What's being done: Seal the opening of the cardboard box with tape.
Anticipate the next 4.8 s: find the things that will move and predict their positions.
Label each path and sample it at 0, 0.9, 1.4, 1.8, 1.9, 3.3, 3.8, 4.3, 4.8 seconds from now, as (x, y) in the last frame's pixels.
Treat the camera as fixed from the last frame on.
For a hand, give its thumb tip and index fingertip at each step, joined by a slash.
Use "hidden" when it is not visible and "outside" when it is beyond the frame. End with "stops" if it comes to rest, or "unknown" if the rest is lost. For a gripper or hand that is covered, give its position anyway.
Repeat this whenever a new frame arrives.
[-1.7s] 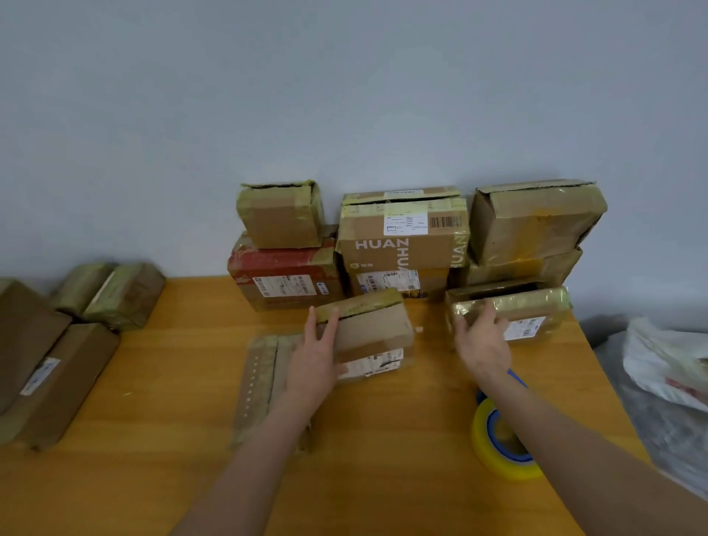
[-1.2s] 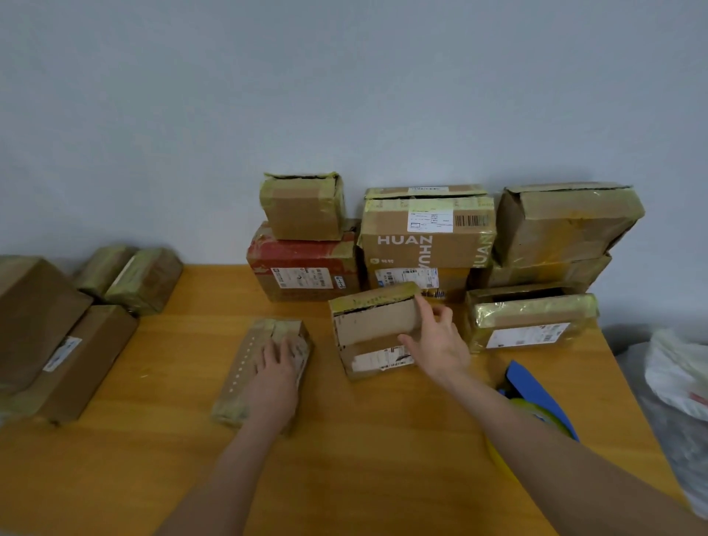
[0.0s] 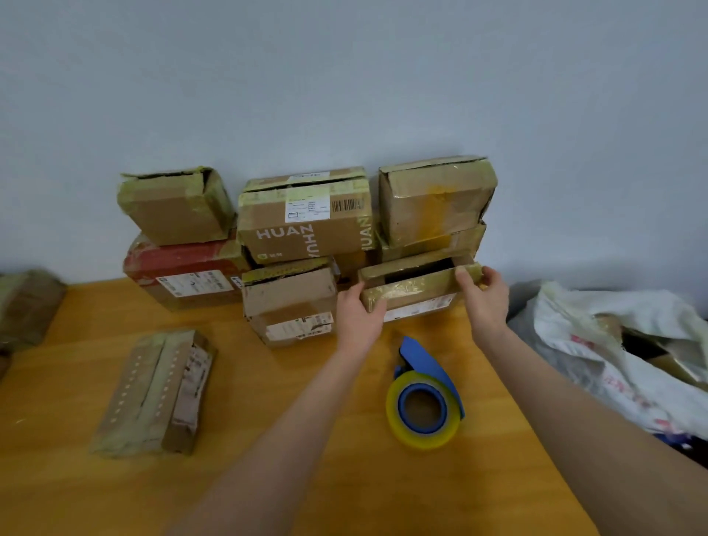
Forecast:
narrow cardboard box with white label: (420, 287) (315, 417) (358, 422) (360, 424) (362, 423) (368, 422) (360, 444) (352, 446) (352, 446)
blue tape dispenser with yellow roll: (425, 398) (425, 398) (425, 398) (425, 398) (425, 398) (462, 377) (356, 382) (360, 378) (341, 388)
left hand: (382, 296)/(360, 279) (252, 411)/(237, 396) (305, 412)/(299, 381) (312, 423)/(300, 390) (312, 424)/(302, 391) (310, 434)/(335, 395) (316, 447)/(318, 398) (295, 371)/(307, 376) (277, 390)/(285, 388)
right hand: (460, 267)/(479, 266) (364, 384)/(382, 367) (410, 382)/(421, 347) (401, 398)/(404, 373) (401, 400)/(402, 377) (450, 371)/(463, 358) (361, 415)/(351, 366) (366, 412)/(358, 369) (344, 426)/(336, 374)

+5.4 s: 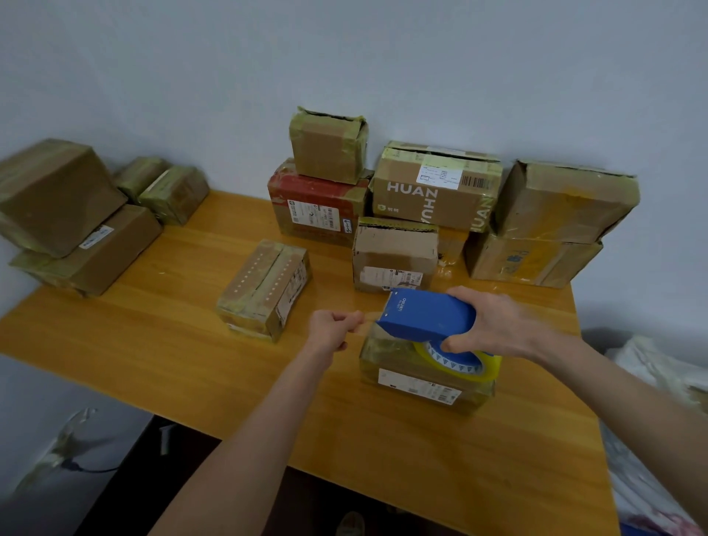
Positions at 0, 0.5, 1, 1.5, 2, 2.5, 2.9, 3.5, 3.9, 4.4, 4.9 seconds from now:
narrow cardboard box with white label: (424, 375) (424, 375) (433, 379) (444, 379) (442, 379) (433, 368) (409, 362) (410, 358) (405, 358) (410, 356) (410, 354)
blue tape dispenser with yellow roll: (437, 329) (426, 333) (426, 334) (478, 350) (476, 348) (509, 362) (479, 354) (522, 369) (515, 372) (564, 393) (520, 383)
left hand: (359, 312)/(362, 319) (356, 345)/(349, 337) (392, 369)/(386, 331) (404, 348)/(398, 318) (417, 357)/(414, 324) (426, 376)/(412, 323) (402, 341)/(394, 311) (408, 343)/(407, 313) (440, 350)/(442, 321) (439, 351)/(443, 323) (444, 355)/(444, 324)
right hand: (437, 347)/(436, 303) (420, 343)/(423, 299) (418, 348)/(417, 293) (466, 356)/(457, 310) (461, 353)/(453, 303) (500, 369)/(486, 327) (465, 358)/(459, 313) (518, 381)/(504, 336) (510, 386)/(499, 338) (562, 408)/(545, 354) (518, 397)/(498, 355)

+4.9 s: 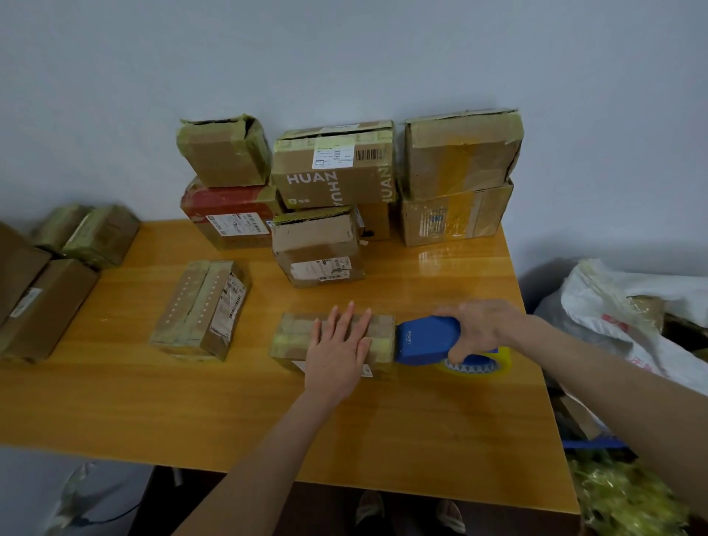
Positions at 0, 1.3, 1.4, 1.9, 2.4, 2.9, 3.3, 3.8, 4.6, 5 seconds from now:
narrow cardboard box with white label: (333, 344) (358, 331) (362, 329) (358, 307) (353, 316) (353, 316) (353, 316) (353, 316) (356, 308) (355, 309)
blue tape dispenser with yellow roll: (446, 344) (434, 315) (439, 313) (439, 306) (397, 323) (409, 358) (448, 359) (430, 360) (443, 363) (428, 364)
left hand: (366, 337)/(366, 305) (379, 387)/(389, 326) (383, 387)/(391, 326) (365, 357)/(379, 303) (347, 311)/(348, 316) (309, 331)/(309, 344) (307, 336)/(307, 348) (324, 338)/(322, 352) (362, 378)/(373, 331) (361, 378)/(371, 330)
right hand: (446, 358)/(427, 320) (421, 322)/(437, 295) (428, 318)/(441, 294) (443, 320)/(439, 287) (408, 346)/(392, 300) (417, 375)/(391, 322) (456, 380)/(433, 330) (440, 383)/(424, 329) (449, 385)/(432, 332) (431, 382)/(414, 334)

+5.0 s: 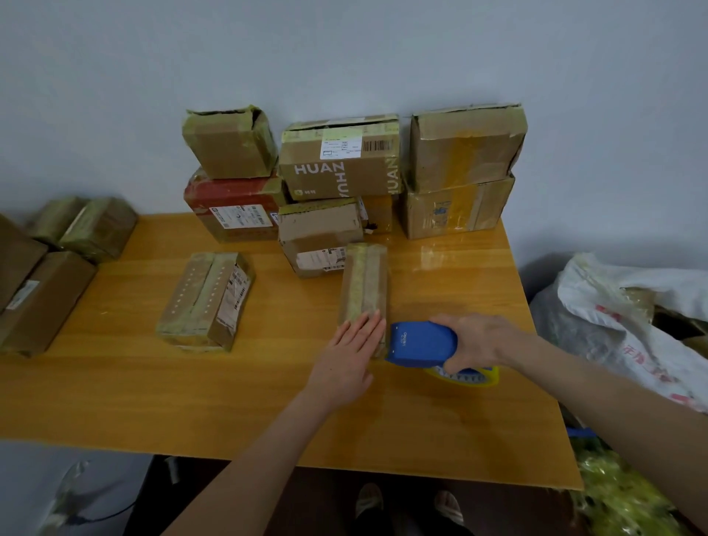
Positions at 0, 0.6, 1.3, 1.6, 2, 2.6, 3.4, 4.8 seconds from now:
blue tape dispenser with yellow roll: (437, 349) (453, 323) (450, 338) stops
left hand: (370, 364)/(381, 317) (370, 365)/(383, 315) (332, 337)/(319, 306) (358, 329)/(333, 306) (347, 340)/(340, 327) (364, 345)/(343, 295) (346, 320)/(338, 307) (357, 308)/(337, 286)
right hand: (440, 366)/(422, 321) (440, 325)/(441, 300) (422, 313)/(442, 293) (368, 331)/(394, 304) (374, 344)/(385, 301) (369, 344)/(382, 313) (375, 326)/(379, 311) (361, 309)/(376, 295)

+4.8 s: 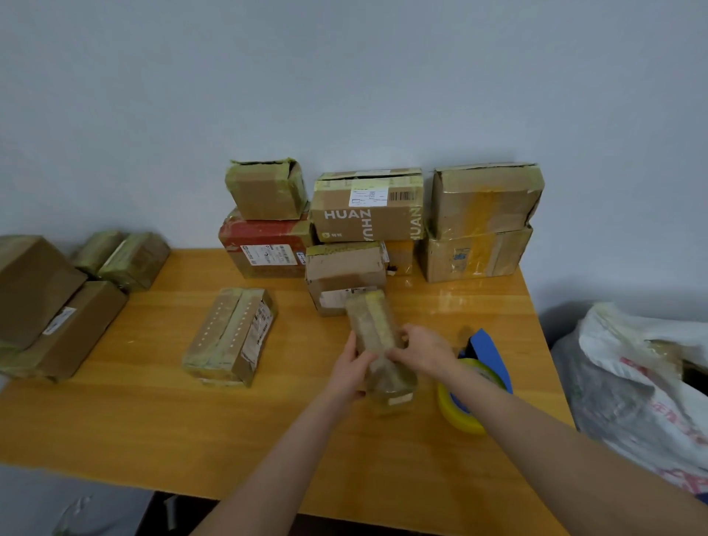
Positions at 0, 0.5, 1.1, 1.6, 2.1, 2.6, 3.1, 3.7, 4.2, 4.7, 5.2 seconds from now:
narrow cardboard box with white label: (379, 348) (395, 343) (394, 349) (393, 345) (393, 352) (393, 352) (393, 352) (389, 346) stops
blue tape dispenser with yellow roll: (476, 384) (475, 384) (455, 381) (478, 337) (454, 357) (484, 396) (468, 406) (457, 401) (496, 408) (457, 399) (475, 374)
left hand: (379, 350)/(359, 327) (419, 402)/(414, 349) (405, 403)/(417, 359) (410, 374)/(399, 334) (391, 338)/(394, 348) (333, 366)/(335, 379) (351, 374)/(350, 392) (389, 390)/(395, 359) (400, 415)/(402, 368) (399, 414)/(404, 370) (405, 411)/(403, 368)
right hand: (382, 351)/(396, 337) (480, 377)/(507, 361) (442, 362)/(462, 373) (481, 357)/(478, 322) (466, 389)/(445, 336) (495, 420)/(472, 369) (477, 432)/(461, 379) (465, 427)/(451, 372) (505, 430)/(481, 365) (459, 412)/(433, 370) (463, 357)/(473, 346)

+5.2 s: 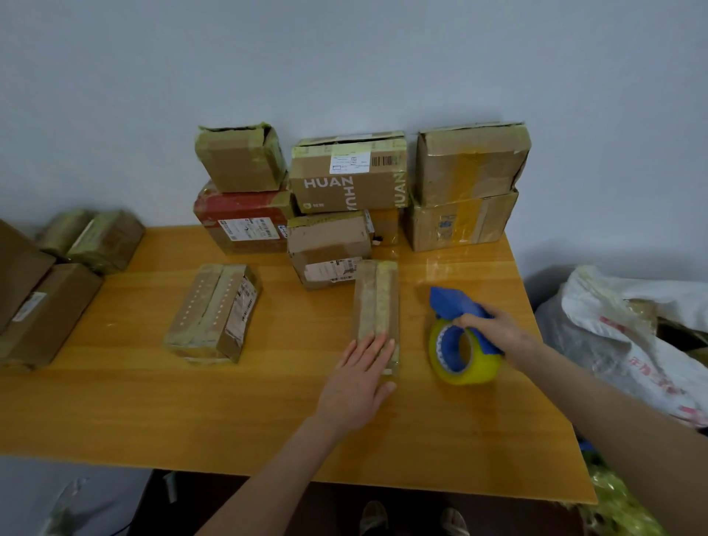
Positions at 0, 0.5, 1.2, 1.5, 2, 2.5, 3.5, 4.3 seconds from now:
narrow cardboard box with white label: (377, 314) (371, 315) (376, 315) (379, 315) (377, 313) (376, 312) (280, 327) (152, 266)
cardboard box with white dots: (214, 313) (214, 313) (214, 313) (214, 313) (214, 313) (214, 313) (212, 313) (126, 275)
left hand: (394, 377)/(392, 336) (357, 352)/(341, 319) (349, 342)/(349, 334) (361, 363)/(357, 356) (378, 367)/(356, 311) (362, 341)/(352, 319) (179, 326)/(144, 328) (89, 300)/(96, 304)
right hand: (451, 323)/(461, 311) (450, 330)/(463, 309) (398, 337)/(396, 349) (393, 361)/(408, 324) (375, 366)/(391, 331) (382, 362)/(388, 330) (281, 355)/(304, 344) (152, 292)/(194, 282)

